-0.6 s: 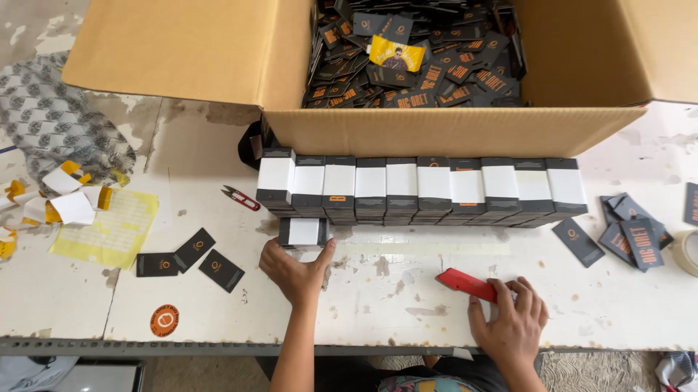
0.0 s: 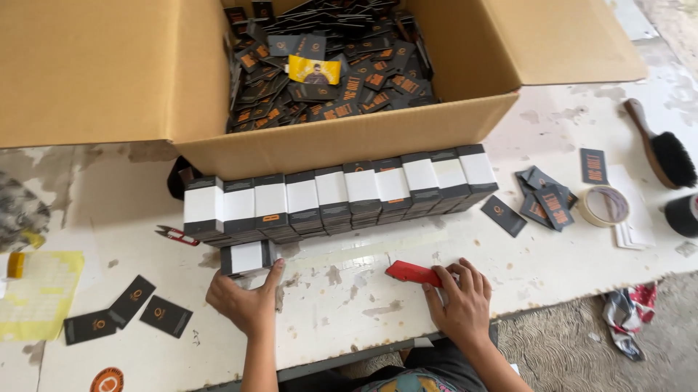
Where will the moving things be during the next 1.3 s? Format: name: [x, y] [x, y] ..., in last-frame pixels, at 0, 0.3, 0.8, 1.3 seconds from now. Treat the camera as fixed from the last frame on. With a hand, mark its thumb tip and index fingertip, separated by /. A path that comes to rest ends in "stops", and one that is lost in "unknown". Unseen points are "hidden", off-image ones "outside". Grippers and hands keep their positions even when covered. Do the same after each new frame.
red utility knife: [417, 273] [490, 268] [549, 245] [549, 245]
left hand: [279, 264]/[229, 273] [279, 270]/[220, 270] [280, 270]/[207, 264] [236, 295]/[209, 270]
right hand: [428, 287]/[435, 270] [500, 277]/[503, 257] [465, 269]/[484, 239] [495, 259]/[510, 244]

